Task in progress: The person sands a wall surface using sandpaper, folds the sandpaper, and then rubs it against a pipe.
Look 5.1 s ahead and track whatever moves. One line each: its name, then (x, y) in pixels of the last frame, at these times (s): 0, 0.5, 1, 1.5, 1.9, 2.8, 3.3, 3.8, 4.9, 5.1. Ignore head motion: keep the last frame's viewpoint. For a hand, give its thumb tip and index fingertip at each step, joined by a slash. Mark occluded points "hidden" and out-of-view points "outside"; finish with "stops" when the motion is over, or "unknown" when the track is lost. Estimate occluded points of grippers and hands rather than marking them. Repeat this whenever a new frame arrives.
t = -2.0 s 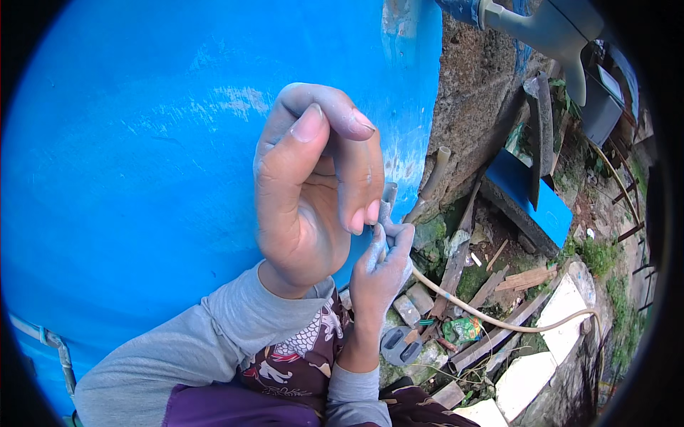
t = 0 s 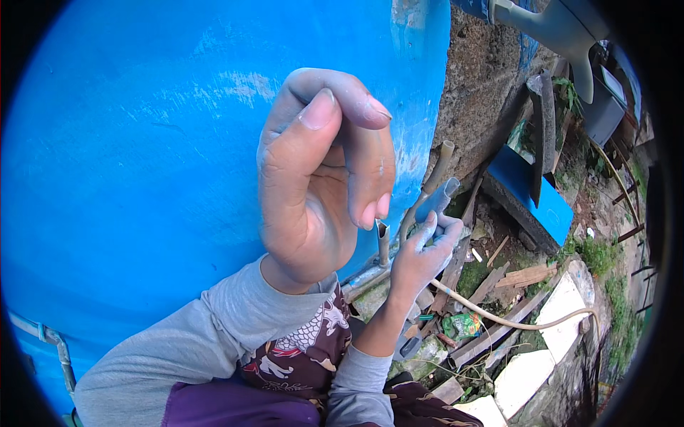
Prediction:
gray-blue sandpaper piece: (436, 202) (431, 198) (434, 192) (426, 191) (439, 200) (418, 200) (423, 206) (413, 207) (430, 204) (405, 194)
left hand: (293, 100)/(370, 120) (293, 100)/(370, 120) (298, 103)/(376, 124) (299, 102)/(378, 124) (291, 102)/(367, 122) (290, 100)/(365, 119) (290, 102)/(367, 122) (278, 98)/(354, 115) (294, 102)/(375, 122) (288, 104)/(375, 115)
right hand: (424, 217)/(429, 220) (430, 216)/(431, 221) (430, 209)/(434, 214) (422, 210)/(426, 212) (435, 219)/(437, 220) (420, 217)/(422, 219) (424, 221)/(427, 225) (414, 220)/(416, 226) (427, 221)/(429, 227) (393, 225)/(394, 228)

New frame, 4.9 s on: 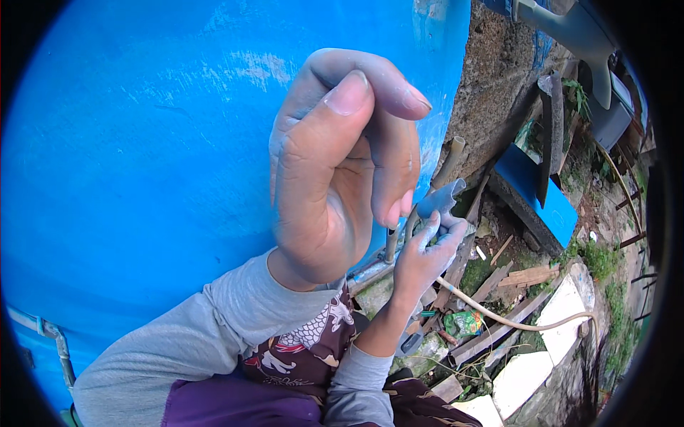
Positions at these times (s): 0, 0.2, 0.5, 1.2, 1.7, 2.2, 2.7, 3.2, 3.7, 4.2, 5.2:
gray-blue sandpaper piece: (440, 200) (415, 188) (441, 217) (423, 213) (433, 204) (430, 202) (428, 197) (428, 199) (430, 194) (427, 193) (424, 192)
right hand: (437, 217)/(439, 222) (402, 219)/(403, 222) (453, 226)/(449, 232) (431, 209)/(431, 218) (434, 204)/(438, 212) (429, 195)/(435, 200) (424, 191)/(424, 184) (424, 188)/(430, 182) (424, 180)/(431, 179) stops

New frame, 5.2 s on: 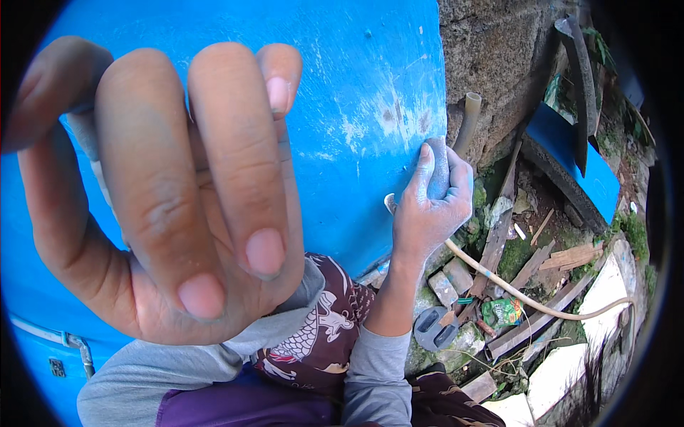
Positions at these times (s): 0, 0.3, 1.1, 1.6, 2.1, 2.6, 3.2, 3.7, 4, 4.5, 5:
gray-blue sandpaper piece: (437, 168) (439, 167) (447, 159) (461, 151) (442, 160) (429, 171) (434, 166) (450, 156) (453, 153) (431, 165) (446, 158)
right hand: (430, 148)/(440, 146) (432, 145)/(442, 143) (438, 139)/(447, 140) (451, 133)/(459, 134) (437, 139)/(445, 139) (430, 147)/(439, 147) (427, 151)/(435, 150) (439, 140)/(446, 139) (438, 140)/(446, 140) (428, 144)/(439, 141) (435, 141)/(444, 141)

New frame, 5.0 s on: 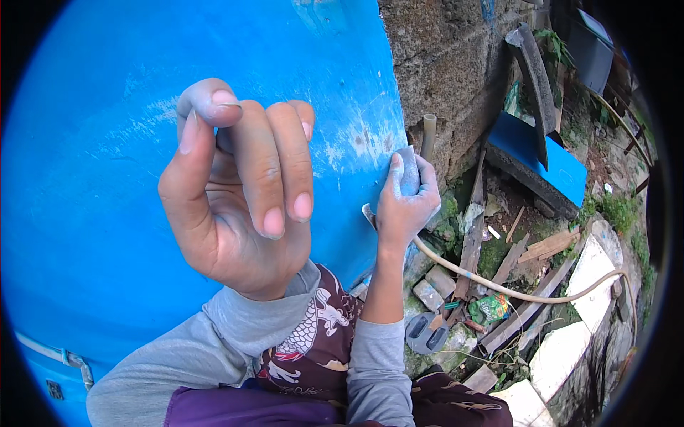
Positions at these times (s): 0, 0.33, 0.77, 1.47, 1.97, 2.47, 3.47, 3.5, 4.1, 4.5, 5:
gray-blue sandpaper piece: (408, 172) (406, 172) (396, 180) (416, 173) (407, 174) (396, 177) (407, 167) (416, 161) (410, 169) (423, 157) (400, 177)
left hand: (179, 132)/(228, 108) (180, 132)/(228, 108) (189, 126)/(238, 106) (183, 122)/(229, 91) (186, 124)/(237, 102) (183, 134)/(230, 115) (185, 125)/(228, 103) (187, 125)/(232, 103) (186, 126)/(233, 105) stops
right hand: (398, 159)/(406, 159) (396, 163)/(405, 161) (390, 164)/(399, 162) (411, 160)/(415, 164) (397, 159)/(404, 165) (391, 162)/(396, 166) (404, 149)/(408, 158) (407, 148)/(411, 157) (406, 150)/(411, 159) (414, 147)/(417, 156) (400, 155)/(404, 164)

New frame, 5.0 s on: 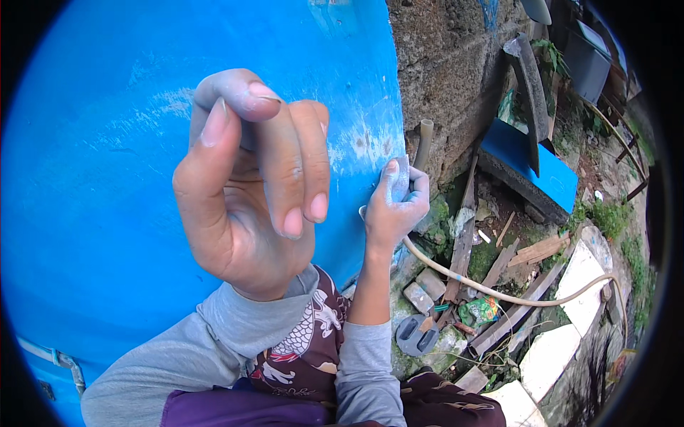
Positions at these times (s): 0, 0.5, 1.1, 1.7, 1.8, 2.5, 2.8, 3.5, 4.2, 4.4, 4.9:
gray-blue sandpaper piece: (400, 179) (418, 166) (420, 162) (420, 161) (414, 168) (408, 170) (400, 178) (404, 171) (423, 158) (408, 167) (419, 159)
left hand: (204, 121)/(272, 97) (209, 121)/(286, 96) (209, 113)/(283, 92) (207, 112)/(281, 85) (208, 119)/(284, 97) (209, 114)/(280, 91) (209, 118)/(284, 102) (212, 111)/(280, 99) (218, 107)/(287, 100) (217, 117)/(285, 111) (214, 104)/(285, 92)
right hand: (401, 157)/(404, 166) (408, 151)/(412, 163) (408, 151)/(413, 161) (411, 150)/(415, 161) (410, 153)/(413, 164) (404, 153)/(407, 164) (401, 155)/(405, 168) (402, 154)/(405, 164) (413, 144)/(416, 156) (404, 153)/(408, 164) (410, 144)/(412, 158)

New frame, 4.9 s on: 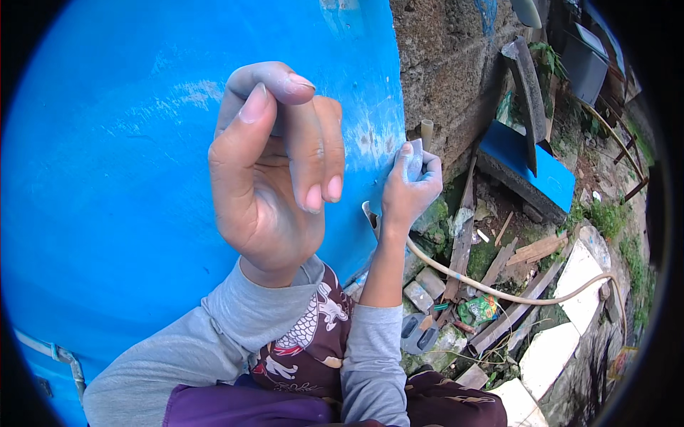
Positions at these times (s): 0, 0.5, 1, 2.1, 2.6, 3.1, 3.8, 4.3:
gray-blue sandpaper piece: (415, 160) (399, 172) (419, 156) (399, 172) (417, 159) (399, 169) (408, 159) (403, 167)
left hand: (235, 101)/(303, 91) (239, 111)/(304, 106) (243, 107)/(312, 100) (238, 110)/(306, 103) (240, 104)/(310, 96) (236, 108)/(303, 100) (229, 101)/(294, 91) (240, 109)/(309, 102)

